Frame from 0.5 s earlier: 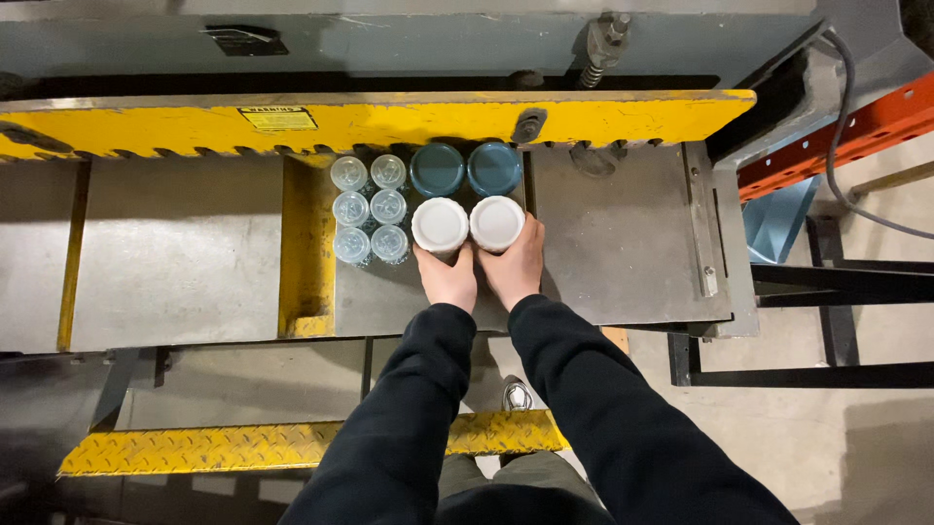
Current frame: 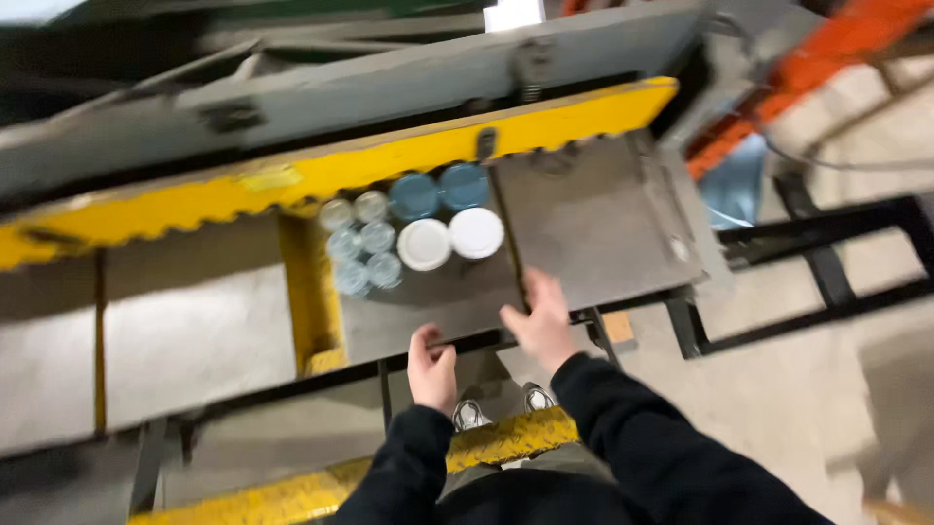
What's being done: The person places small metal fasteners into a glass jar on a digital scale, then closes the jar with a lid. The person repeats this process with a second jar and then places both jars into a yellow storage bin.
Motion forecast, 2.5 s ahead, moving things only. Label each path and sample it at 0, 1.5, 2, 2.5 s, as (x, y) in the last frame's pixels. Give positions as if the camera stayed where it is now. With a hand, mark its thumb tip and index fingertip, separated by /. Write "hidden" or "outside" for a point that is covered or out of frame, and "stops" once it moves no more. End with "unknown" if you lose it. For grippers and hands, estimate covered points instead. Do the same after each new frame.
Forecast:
left hand: (454, 351)/(440, 325) outside/(516, 521) outside outside
right hand: (502, 309)/(525, 273) (603, 524)/outside (654, 484)/(663, 489) (686, 356)/(682, 346)

